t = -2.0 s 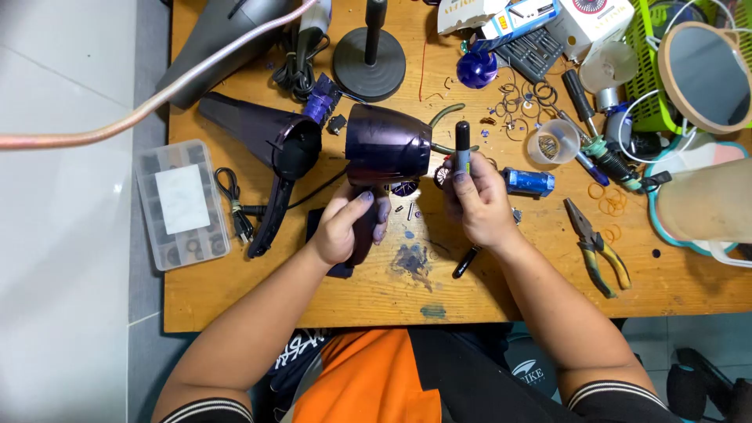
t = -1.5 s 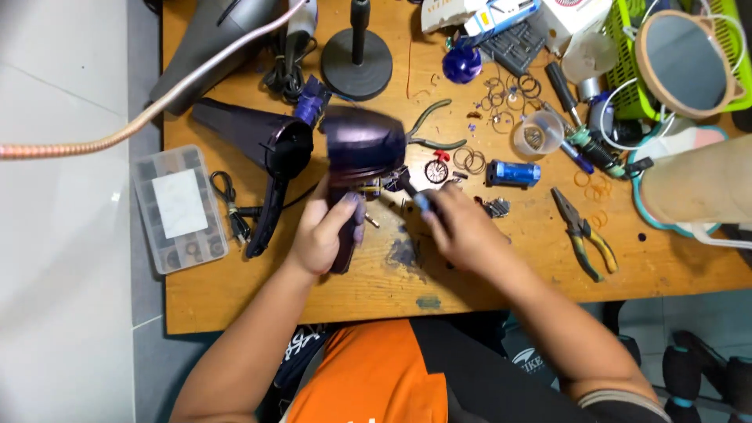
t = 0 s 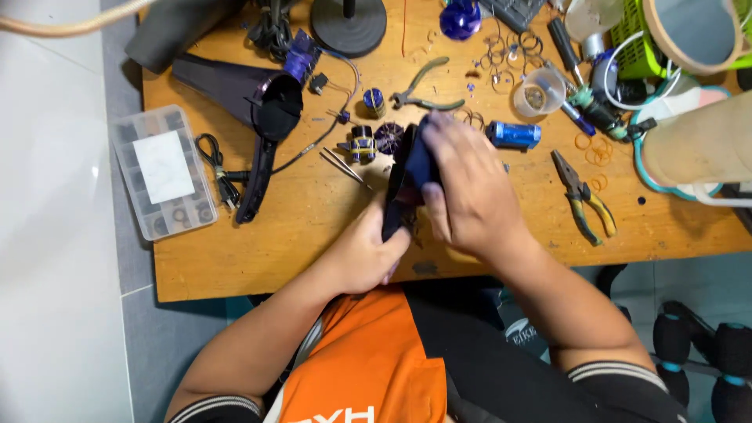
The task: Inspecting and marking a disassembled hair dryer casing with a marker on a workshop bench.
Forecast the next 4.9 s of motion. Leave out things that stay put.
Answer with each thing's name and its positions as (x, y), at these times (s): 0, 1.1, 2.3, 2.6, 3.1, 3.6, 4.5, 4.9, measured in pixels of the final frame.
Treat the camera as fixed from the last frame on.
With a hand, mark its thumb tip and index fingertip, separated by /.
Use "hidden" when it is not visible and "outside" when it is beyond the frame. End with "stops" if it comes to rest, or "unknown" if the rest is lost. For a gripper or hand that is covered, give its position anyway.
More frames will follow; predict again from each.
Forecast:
dark purple hair dryer rear casing with handle: (408, 174) (405, 151) (406, 154) (413, 159) (406, 159) (418, 171) (398, 167) (419, 197)
navy blue cloth: (423, 159) (440, 170) (450, 175) (455, 191) (457, 162) (468, 159) (443, 182) (435, 160)
left hand: (408, 232)/(414, 215) (400, 210)/(410, 173) (420, 215)/(411, 238) (417, 212)/(407, 242) (419, 212)/(405, 244) (411, 217)/(408, 188) (364, 195)/(400, 250) (405, 220)/(408, 176)
right hand: (435, 189)/(425, 130) (417, 228)/(439, 151) (427, 234)/(458, 139) (473, 177)/(475, 146) (463, 192)/(462, 153) (454, 190)/(447, 188) (415, 269)/(406, 217) (453, 197)/(433, 140)

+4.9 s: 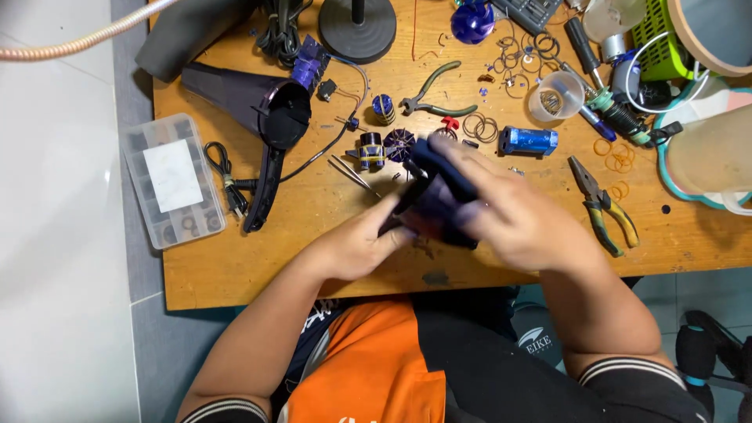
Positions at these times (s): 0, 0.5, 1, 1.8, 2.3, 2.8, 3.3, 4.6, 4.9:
dark purple hair dryer rear casing with handle: (428, 207) (401, 178) (428, 269) (368, 193) (376, 200) (399, 213) (370, 206) (381, 179) (381, 166)
navy blue cloth: (444, 170) (437, 154) (432, 227) (410, 206) (402, 211) (433, 219) (423, 204) (417, 195) (403, 198)
left hand: (413, 231)/(416, 184) (382, 238)/(377, 163) (371, 201)/(409, 180) (393, 257)/(362, 163) (388, 262)/(380, 177) (387, 277)/(388, 168) (353, 230)/(357, 172) (418, 226)/(382, 174) (410, 226)/(363, 161)
right hand: (463, 210)/(442, 149) (438, 219)/(445, 130) (462, 329)/(403, 219) (388, 318)/(407, 208) (385, 299)/(405, 197) (421, 254)/(415, 185) (452, 236)/(405, 193) (408, 302)/(398, 208) (397, 284)/(394, 214)

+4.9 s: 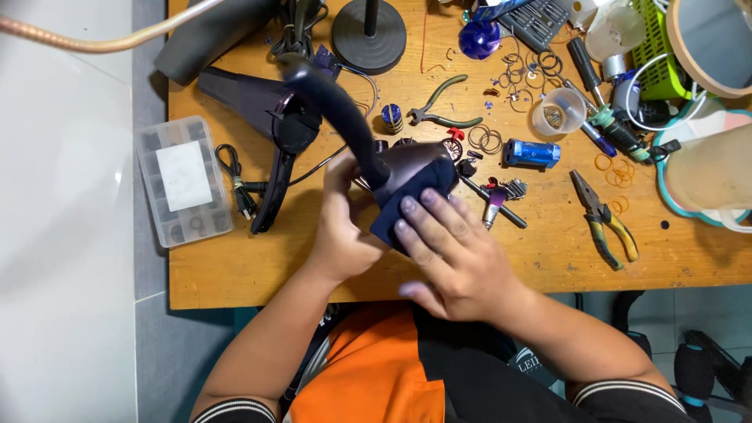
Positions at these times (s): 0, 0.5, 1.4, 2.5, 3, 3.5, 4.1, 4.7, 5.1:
dark purple hair dryer rear casing with handle: (390, 170) (392, 182) (403, 192) (397, 191) (409, 215) (399, 203) (410, 227) (401, 219) (398, 222)
navy blue cloth: (411, 202) (415, 206) (432, 206) (437, 192) (466, 206) (478, 191) (449, 236) (422, 278) (425, 235)
left hand: (416, 230)/(373, 166) (367, 190)/(383, 165) (425, 256)/(389, 172) (372, 195)/(398, 145) (361, 233)/(398, 159) (388, 224)/(388, 173) (406, 262)/(406, 197) (386, 206)/(403, 188) (381, 193)/(408, 196)
right hand: (403, 286)/(402, 217) (401, 268)/(403, 228) (405, 262)/(431, 222) (421, 262)/(437, 196) (439, 247)/(450, 212) (485, 214)/(471, 218) (438, 312)/(395, 263) (412, 273)/(402, 252) (442, 255)/(426, 246)

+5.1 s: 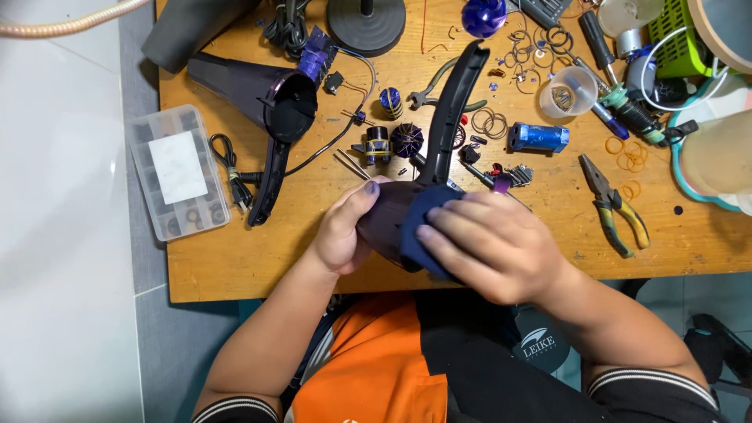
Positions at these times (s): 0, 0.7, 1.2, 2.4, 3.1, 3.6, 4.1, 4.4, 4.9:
dark purple hair dryer rear casing with handle: (397, 214) (387, 227) (383, 235) (331, 238) (386, 213) (376, 211) (373, 212) (377, 216) (368, 231)
navy blue cloth: (423, 229) (407, 256) (484, 248) (572, 147) (534, 190) stops
purple-bristled brush with black handle: (501, 183) (501, 183) (501, 183) (501, 183) (501, 183) (501, 183) (501, 183) (501, 183) (496, 209)
left hand: (378, 184)/(406, 186) (372, 189)/(393, 223) (345, 195)/(383, 218) (282, 229)/(324, 205) (330, 189)/(382, 184) (323, 192)/(368, 177) (320, 194)/(365, 180) (324, 194)/(371, 185) (319, 206)/(370, 192)
right hand: (441, 250)/(425, 239) (432, 268)/(397, 229) (483, 266)/(463, 240) (599, 155)/(585, 128) (644, 285)/(662, 320) (664, 280)/(703, 315) unknown

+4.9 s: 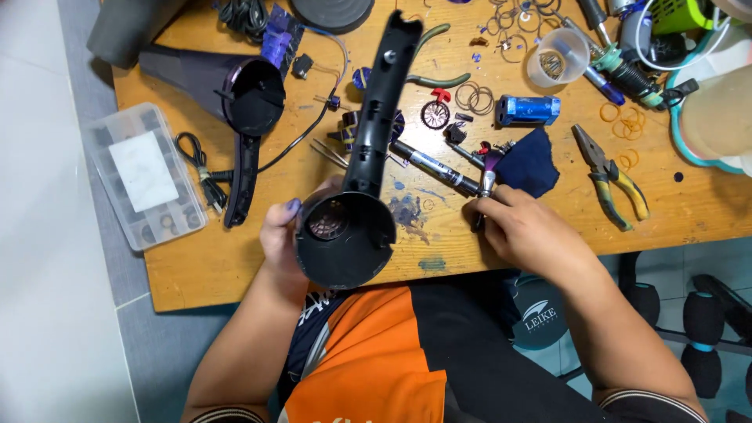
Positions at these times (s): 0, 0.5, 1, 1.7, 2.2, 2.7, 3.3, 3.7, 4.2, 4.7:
dark purple hair dryer rear casing with handle: (348, 226) (356, 241) (361, 264) (351, 276) (346, 258) (368, 244) (356, 244) (360, 252) (367, 238) (352, 240)
purple-bristled brush with black handle: (485, 190) (558, 169) (444, 215) (455, 196) (461, 244) (410, 280) (417, 257) (413, 254) (444, 226) (468, 253)
left hand: (293, 204)/(348, 184) (301, 227)/(353, 216) (321, 251)/(364, 227) (331, 294)/(353, 244) (331, 265)/(351, 222) (339, 231)/(361, 207) (300, 251)/(337, 212) (325, 281)/(343, 224) (330, 251)/(339, 210) (363, 289)/(335, 235)
right hand: (487, 221)/(468, 212) (553, 181)/(570, 181) (438, 219)/(435, 215) (450, 202)/(450, 198) (457, 240)/(460, 235) (396, 277)/(386, 268) (389, 258)/(386, 252) (384, 260)/(382, 252) (425, 236)/(414, 228) (467, 263)/(463, 255)

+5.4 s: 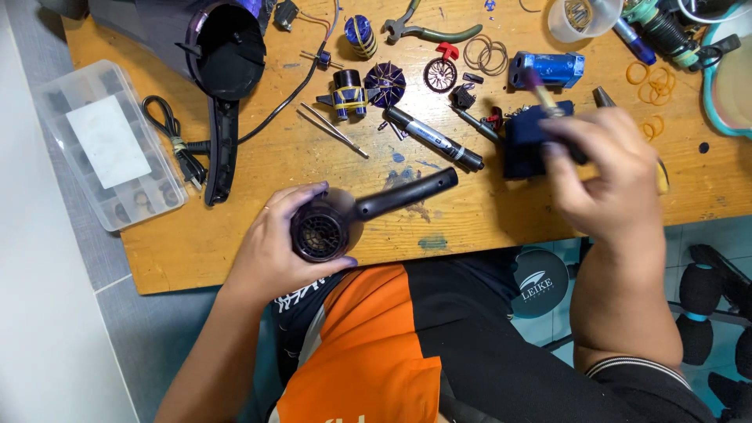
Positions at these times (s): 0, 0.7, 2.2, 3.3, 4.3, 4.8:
dark purple hair dryer rear casing with handle: (331, 221) (298, 107) (372, 98) (388, 115) (370, 103) (368, 112)
black and light blue marker: (432, 139) (470, 134) hidden outside (577, 0) (550, 47)
purple-bristled brush with black handle: (555, 115) (517, 109) hidden hidden hidden hidden
left hand: (348, 271)/(313, 192) (294, 144)/(245, 24) (348, 113)/(343, 64) (387, 156)/(380, 84) (364, 146)/(336, 58) (360, 144)/(325, 62)
right hand: (552, 143)/(545, 125) (473, 150)/(472, 124) (544, 71)/(529, 46) (500, 119)/(516, 85) (493, 127)/(512, 90) (460, 124)/(477, 90)

